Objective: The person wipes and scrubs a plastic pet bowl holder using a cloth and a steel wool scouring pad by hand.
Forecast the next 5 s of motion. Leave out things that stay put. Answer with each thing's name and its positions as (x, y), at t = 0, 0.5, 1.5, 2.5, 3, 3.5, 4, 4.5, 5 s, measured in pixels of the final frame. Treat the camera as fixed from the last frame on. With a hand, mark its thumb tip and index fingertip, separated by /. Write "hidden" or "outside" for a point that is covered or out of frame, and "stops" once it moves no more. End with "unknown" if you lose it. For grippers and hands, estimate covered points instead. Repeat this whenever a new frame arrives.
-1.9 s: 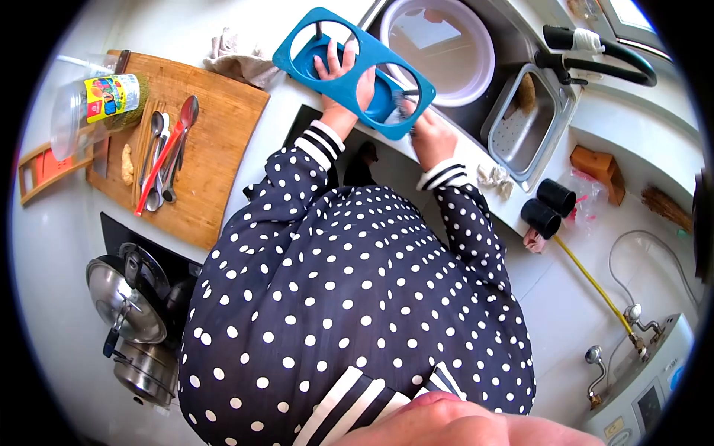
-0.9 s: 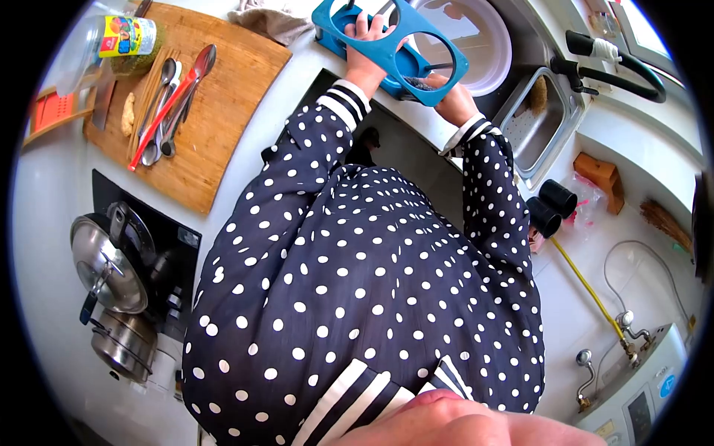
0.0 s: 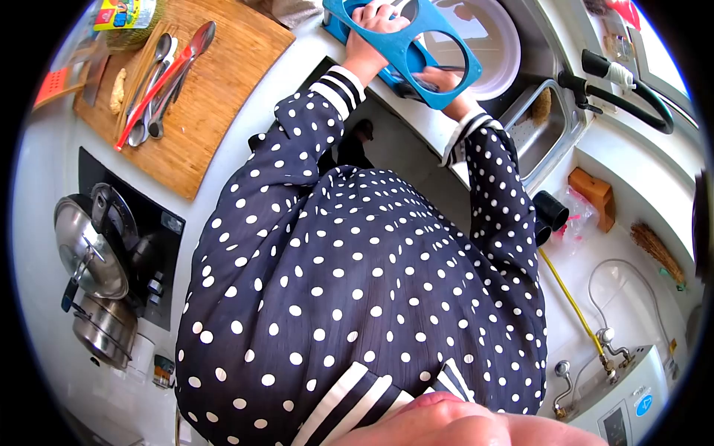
gray steel wool scouring pad: (411, 85) (437, 95) (412, 107) (425, 110) (403, 100) (409, 98) (413, 98) (407, 94) (496, 123)
left hand: (402, 29)/(403, 22) (405, 30)/(403, 23) (421, 34)/(405, 20) (423, 37)/(397, 13) (422, 33)/(401, 23) (420, 31)/(405, 20) (417, 29)/(403, 15) (419, 31)/(397, 16) (422, 45)/(409, 29)
right hand: (423, 84)/(413, 78) (434, 107)/(427, 93) (412, 120)/(417, 96) (424, 123)/(432, 100) (402, 115)/(413, 88) (414, 108)/(422, 86) (411, 114)/(422, 90) (419, 111)/(421, 91) (495, 121)/(486, 119)

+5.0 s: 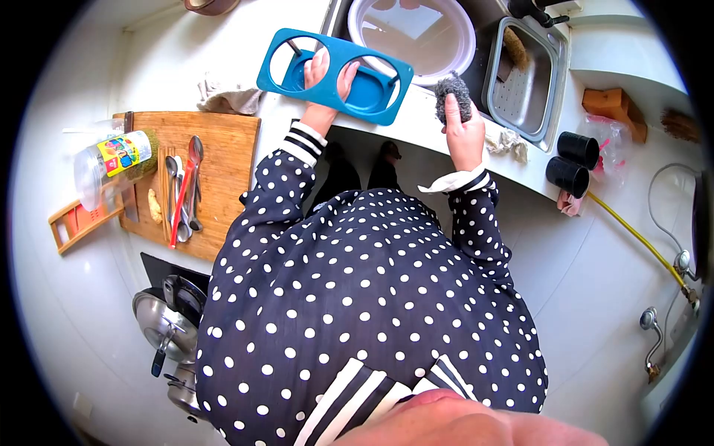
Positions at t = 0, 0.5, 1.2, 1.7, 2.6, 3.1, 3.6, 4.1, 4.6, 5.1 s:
blue plastic pet bowl holder: (335, 77) (324, 90) (320, 87) (317, 91) (304, 84) (301, 84) (300, 83) (299, 79) (299, 79) (313, 65)
gray steel wool scouring pad: (452, 97) (435, 82) (306, 104) (318, 81) (307, 43) (325, 69) (303, 17) (302, 19) outside outside
left hand: (357, 66)/(342, 58) (308, 147)/(308, 144) (288, 99)/(310, 95) (293, 93)/(312, 97) (330, 131)/(294, 83) (319, 128)/(291, 81) (319, 126)/(295, 83) (321, 125)/(292, 80) (260, 53)/(271, 44) (308, 30)/(300, 12)
right hand: (447, 97)/(444, 98) (450, 87)/(430, 78) (325, 113)/(308, 100) (333, 97)/(314, 84) (325, 59)/(303, 46) (335, 89)/(318, 76) (311, 35)/(296, 21) (311, 33)/(295, 20) (296, 8)/outside outside

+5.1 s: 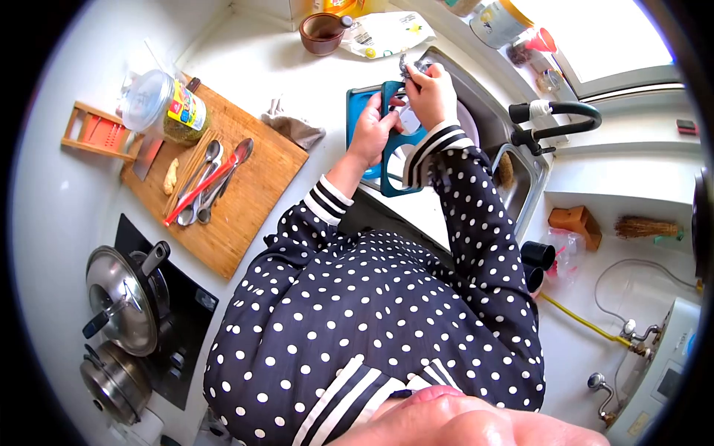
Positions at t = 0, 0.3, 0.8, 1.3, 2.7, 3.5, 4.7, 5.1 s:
blue plastic pet bowl holder: (387, 136) (389, 134) (396, 135) (388, 134) (395, 132) (412, 154) (372, 133) (372, 129)
gray steel wool scouring pad: (414, 69) (390, 82) (409, 86) (411, 96) (459, 94) (459, 91) (394, 128) (393, 108)
left hand: (399, 112)/(399, 97) (398, 99)/(397, 83) (412, 99)/(411, 88) (392, 86)/(418, 92) (437, 99)/(448, 114) (431, 103)/(450, 113) (349, 88)/(365, 90) (346, 86)/(359, 94)
right hand: (407, 81)/(404, 68) (387, 95)/(384, 80) (403, 98)/(403, 96) (408, 113)/(410, 94) (452, 105)/(446, 112) (432, 99)/(435, 93) (392, 147)/(387, 131) (394, 124)/(389, 107)

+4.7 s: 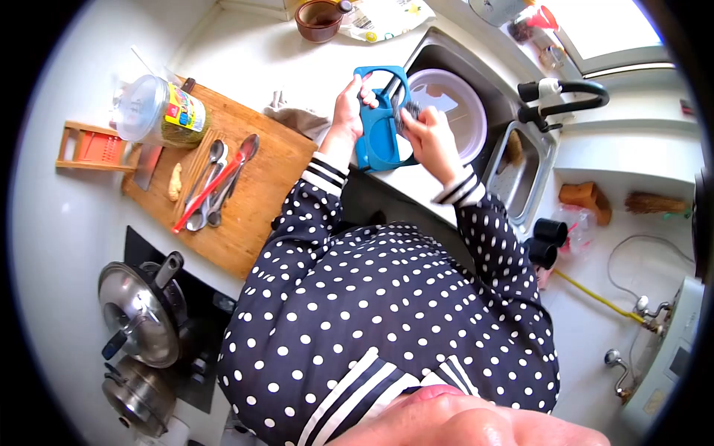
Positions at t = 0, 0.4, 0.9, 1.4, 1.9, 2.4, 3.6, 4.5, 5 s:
blue plastic pet bowl holder: (383, 119) (383, 115) (380, 108) (377, 107) (378, 108) (378, 108) (370, 95) (387, 81) (373, 110)
gray steel wool scouring pad: (406, 113) (403, 92) (388, 60) (402, 94) (400, 100) (397, 87) (413, 105) (440, 76) (421, 113)
left hand: (355, 75)/(372, 76) (352, 73)/(367, 79) (345, 70)/(362, 75) (343, 67)/(360, 69) (344, 69)/(350, 81) (343, 67)/(351, 78) (326, 61)/(343, 64) (348, 71)/(355, 74) (364, 139)/(363, 141)
right hand: (406, 133)/(400, 116) (405, 109)/(399, 92) (397, 74)/(385, 60) (412, 112)/(399, 97) (407, 119)/(395, 102) (401, 100)/(392, 89) (412, 119)/(408, 105) (441, 90)/(441, 75) (426, 126)/(425, 109)

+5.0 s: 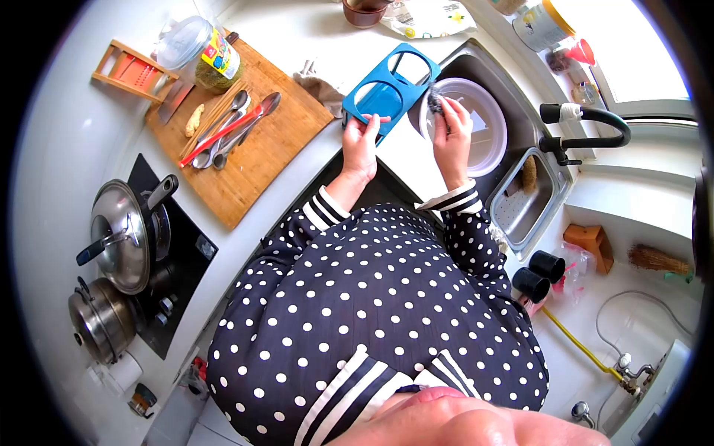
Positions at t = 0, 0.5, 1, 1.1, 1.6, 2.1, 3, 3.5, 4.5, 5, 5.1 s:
blue plastic pet bowl holder: (389, 89) (385, 92) (385, 91) (384, 91) (385, 89) (386, 87) (383, 78) (379, 78) (385, 74) stops
gray steel wool scouring pad: (435, 101) (410, 86) (391, 108) (412, 88) (397, 95) (399, 87) (384, 90) (366, 70) (376, 47) (392, 37) (375, 47)
left hand: (375, 114)/(374, 116) (376, 124)/(372, 125) (374, 121)/(372, 122) (376, 121)/(374, 122) (377, 125)/(372, 125) (376, 121)/(369, 120) (390, 119)/(350, 71) (391, 119)/(350, 62) (392, 117)/(354, 61) stops
right hand: (437, 115)/(439, 98) (416, 101)/(412, 88) (408, 125)/(399, 111) (422, 105)/(416, 91) (407, 114)/(400, 101) (410, 107)/(404, 92) (401, 104)/(389, 91) (383, 83)/(372, 71) (393, 60)/(381, 50) (403, 51)/(395, 43) (390, 61)/(379, 52)

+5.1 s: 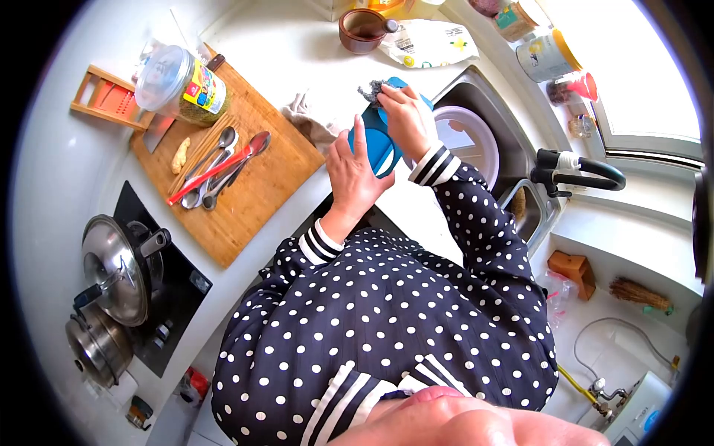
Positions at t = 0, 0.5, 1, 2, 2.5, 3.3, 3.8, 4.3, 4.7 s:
gray steel wool scouring pad: (374, 91) (384, 87) (388, 81) (414, 93) (393, 80) (385, 84) (388, 78) (394, 76) (376, 84)
left hand: (389, 169)/(356, 115) (388, 167)/(356, 112) (388, 170)/(357, 117) (400, 150)/(362, 106) stops
right hand: (389, 109)/(378, 98) (399, 101)/(391, 94) (400, 95)/(393, 88) (425, 106)/(418, 95) (411, 94)/(399, 82) (401, 100)/(391, 87) (405, 89)/(394, 79) (405, 87)/(399, 80) (395, 97)/(384, 89)

